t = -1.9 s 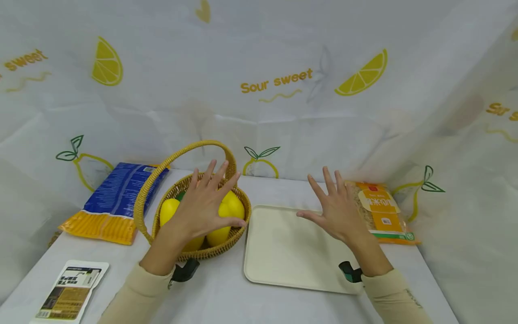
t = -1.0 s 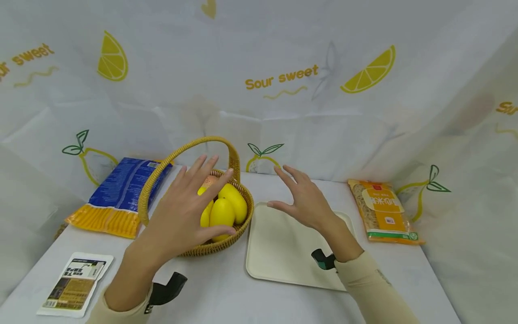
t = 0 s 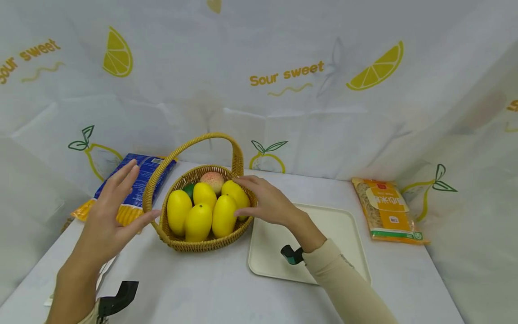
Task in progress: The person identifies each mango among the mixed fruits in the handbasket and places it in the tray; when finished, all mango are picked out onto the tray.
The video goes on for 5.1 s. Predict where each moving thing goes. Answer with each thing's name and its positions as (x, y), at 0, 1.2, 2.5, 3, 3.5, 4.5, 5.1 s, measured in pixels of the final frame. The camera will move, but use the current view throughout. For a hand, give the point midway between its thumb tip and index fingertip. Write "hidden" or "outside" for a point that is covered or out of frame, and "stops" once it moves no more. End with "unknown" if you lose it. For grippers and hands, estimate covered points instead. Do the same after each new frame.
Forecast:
yellow mango: (224, 216) (223, 216) (229, 208) (239, 198) (256, 196) (283, 202) (277, 211)
left hand: (155, 191) (155, 209) (155, 210) (155, 210) (155, 210) stops
right hand: (239, 198) (225, 203) (227, 200) (237, 185) (250, 183) (281, 191) (277, 201)

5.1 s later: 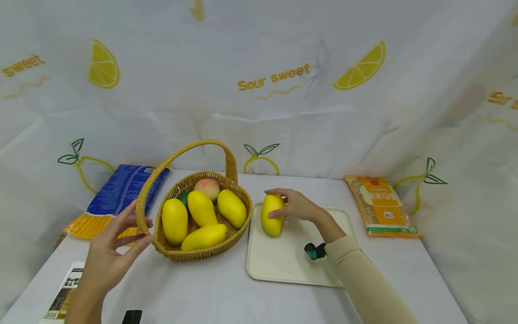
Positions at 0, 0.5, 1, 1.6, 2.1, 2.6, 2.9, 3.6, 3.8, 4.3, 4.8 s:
right hand: (273, 204) (273, 206) (271, 206) (272, 207) (272, 209) (273, 206) (274, 199) (259, 187) (253, 186) (235, 185) (227, 189)

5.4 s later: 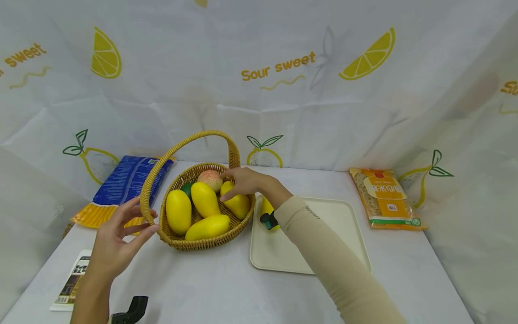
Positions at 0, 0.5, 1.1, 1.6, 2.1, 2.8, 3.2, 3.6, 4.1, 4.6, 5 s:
yellow mango: (236, 201) (233, 203) (232, 205) (232, 205) (232, 204) (240, 187) (259, 182) (280, 182) (300, 191) (298, 205) (297, 208)
right hand: (224, 189) (225, 194) (224, 199) (225, 200) (224, 197) (233, 179) (254, 173) (280, 173) (302, 182) (300, 194) (300, 197)

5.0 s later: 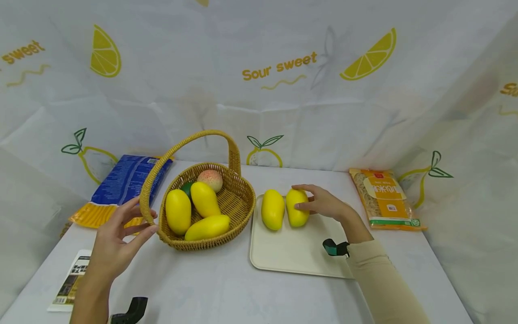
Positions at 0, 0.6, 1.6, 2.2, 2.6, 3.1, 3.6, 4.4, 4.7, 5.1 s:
right hand: (300, 197) (299, 201) (298, 201) (301, 197) (302, 192) (296, 184) (277, 182) (239, 194) (228, 201) (216, 207)

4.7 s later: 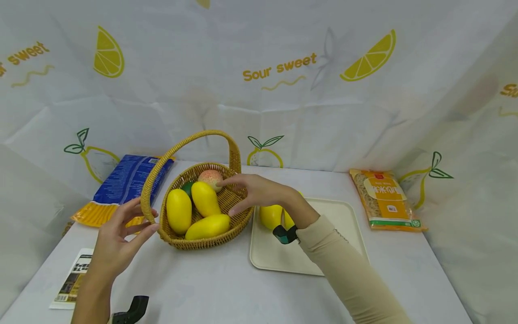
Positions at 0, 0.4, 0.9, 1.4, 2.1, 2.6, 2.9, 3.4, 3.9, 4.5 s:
yellow mango: (207, 228) (207, 228) (207, 228) (207, 228) (207, 229) (208, 228) (210, 227) (214, 226) (218, 221) (229, 201)
right hand: (228, 201) (216, 207) (206, 216) (204, 224) (207, 231) (210, 229) (211, 229) (215, 227) (219, 221) (233, 199)

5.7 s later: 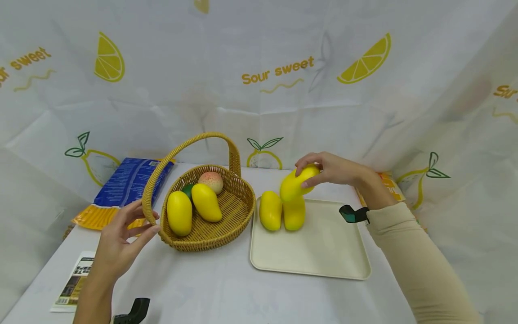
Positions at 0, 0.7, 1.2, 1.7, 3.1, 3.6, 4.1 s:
yellow mango: (299, 183) (326, 198) (326, 211) (322, 214) (324, 213) stops
right hand: (307, 182) (331, 196) (331, 205) (327, 204) (327, 203) (327, 199) (322, 189)

